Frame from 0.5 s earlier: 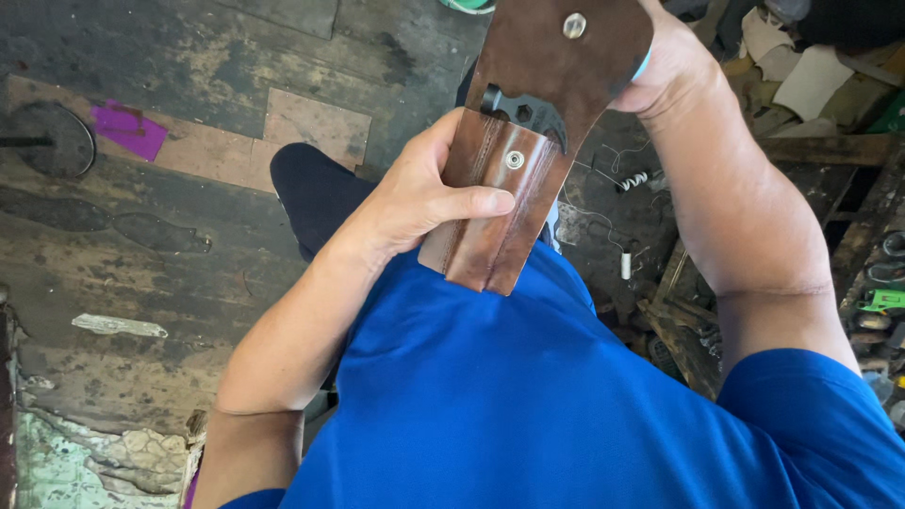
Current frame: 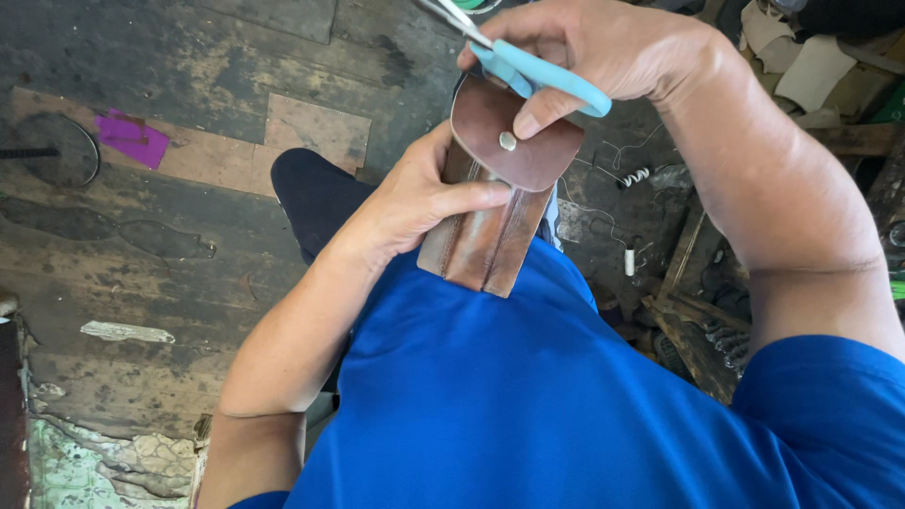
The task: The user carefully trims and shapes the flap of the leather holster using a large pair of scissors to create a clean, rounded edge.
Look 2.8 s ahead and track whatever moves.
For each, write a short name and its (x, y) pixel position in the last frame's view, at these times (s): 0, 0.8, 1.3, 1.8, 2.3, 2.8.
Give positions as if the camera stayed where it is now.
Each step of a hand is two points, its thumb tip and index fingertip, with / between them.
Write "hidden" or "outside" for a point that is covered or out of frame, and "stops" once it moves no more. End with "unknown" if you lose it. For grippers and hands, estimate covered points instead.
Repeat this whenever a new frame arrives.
brown leather holster: (499, 184) (500, 192) (504, 191) (489, 121) (565, 66) (613, 57)
large scissors with light blue handles: (488, 47) (457, 94) (466, 27) (610, 85) (732, 42) (762, 44)
left hand: (505, 192)/(509, 137) (511, 153)/(516, 146) (508, 179)/(510, 156) (523, 98)/(483, 58) (595, 72)/outside (675, 63)/outside
right hand: (517, 139)/(462, 71) (519, 144)/(457, 90) (506, 131)/(465, 50) (598, 112)/(559, 83) (534, 162)/(610, 53) (568, 152)/(640, 45)

